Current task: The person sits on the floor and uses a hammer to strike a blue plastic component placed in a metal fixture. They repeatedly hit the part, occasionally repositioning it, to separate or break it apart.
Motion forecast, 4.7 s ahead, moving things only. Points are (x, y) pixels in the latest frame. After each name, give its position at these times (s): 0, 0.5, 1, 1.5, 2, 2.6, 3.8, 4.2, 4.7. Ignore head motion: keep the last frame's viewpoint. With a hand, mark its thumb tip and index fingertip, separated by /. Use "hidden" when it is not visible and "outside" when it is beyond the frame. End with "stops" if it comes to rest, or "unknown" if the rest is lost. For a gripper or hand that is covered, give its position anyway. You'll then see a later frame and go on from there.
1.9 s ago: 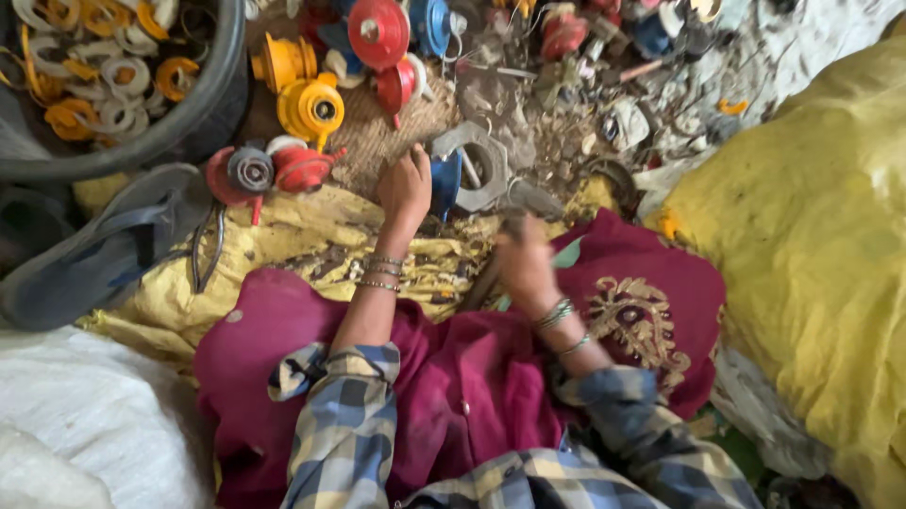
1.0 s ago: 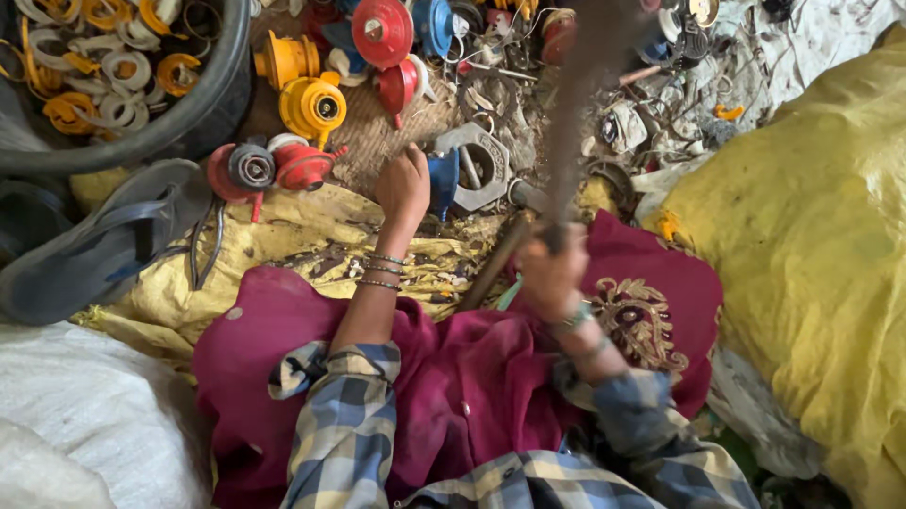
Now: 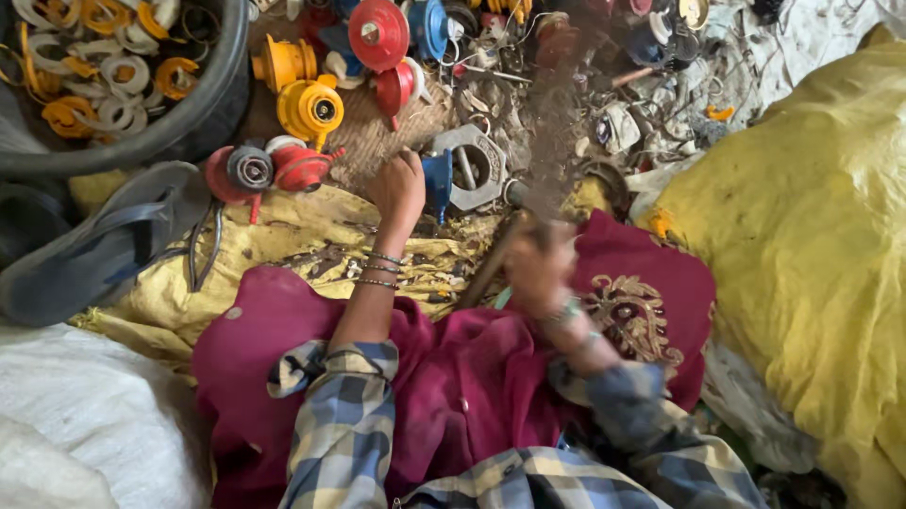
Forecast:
blue gas regulator: (437, 181) (435, 180) (425, 182) (437, 189) (437, 194) (439, 214) (410, 196) (423, 195) (435, 186)
long flat metal blade: (553, 120) (518, 120) (571, 100) (548, 146) (542, 137) stops
left hand: (408, 140)/(411, 167) (406, 140)/(407, 171) (397, 139)/(402, 171) (408, 146)/(432, 152) (403, 162)/(427, 161) (408, 180)/(429, 185) (384, 169)/(385, 182) (402, 167)/(397, 185) (411, 162)/(412, 178)
right hand: (515, 235)/(521, 223) (503, 227)/(509, 218) (550, 199)/(564, 194) (538, 210)/(551, 194) (464, 220)/(464, 193) (455, 238)/(454, 220) (491, 186)/(489, 170) (496, 182)/(495, 168) (499, 271)/(501, 255)

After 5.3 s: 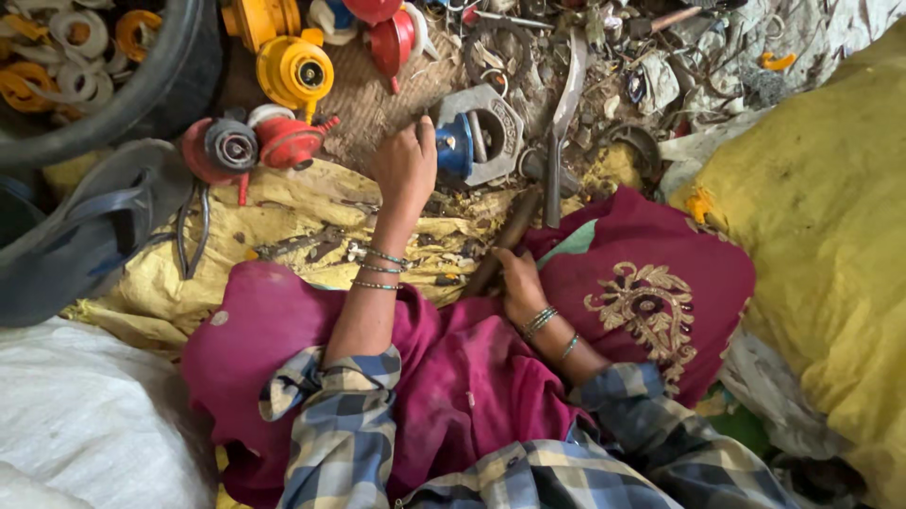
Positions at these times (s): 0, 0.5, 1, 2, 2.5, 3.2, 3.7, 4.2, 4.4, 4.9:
hammer with wooden handle: (514, 230) (542, 222) (543, 250) (495, 246) (522, 239) (525, 184) (592, 179) (621, 179) (612, 174) (532, 247)
right hand: (495, 250)/(501, 248) (553, 205)/(532, 209) (533, 290)/(546, 254) (505, 241)/(525, 195) (521, 248)/(539, 215) (530, 232)/(538, 206) (551, 230)/(568, 197) (581, 238)/(595, 210) (571, 247)/(590, 221) (527, 256)/(536, 229)

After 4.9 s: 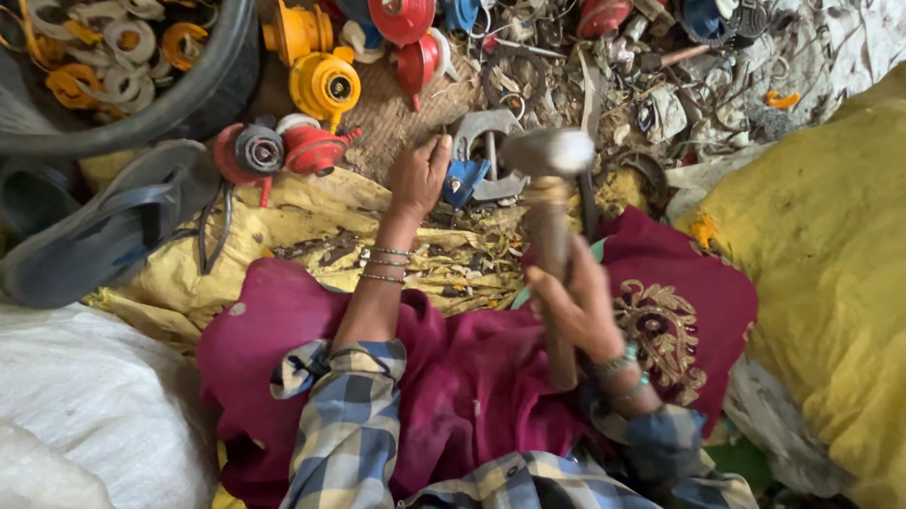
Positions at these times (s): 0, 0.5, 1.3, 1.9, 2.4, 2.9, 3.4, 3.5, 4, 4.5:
hammer with wooden handle: (551, 240) (519, 263) (527, 254) (525, 261) (536, 252) (632, 280) (659, 282) (633, 287) (653, 274) (566, 257)
left hand: (447, 139)/(446, 140) (443, 140)/(446, 147) (434, 133)/(437, 148) (441, 138)/(444, 146) (445, 142)/(450, 164) (445, 138)/(446, 150) stops
right hand: (535, 272)/(545, 247) (510, 277)/(520, 257) (513, 274)/(525, 250) (513, 273)/(525, 255) (525, 282)/(541, 246) (563, 299)/(574, 274) (591, 307)/(599, 291) (557, 297)/(559, 287) (592, 311)/(609, 275) (552, 285)/(559, 262)

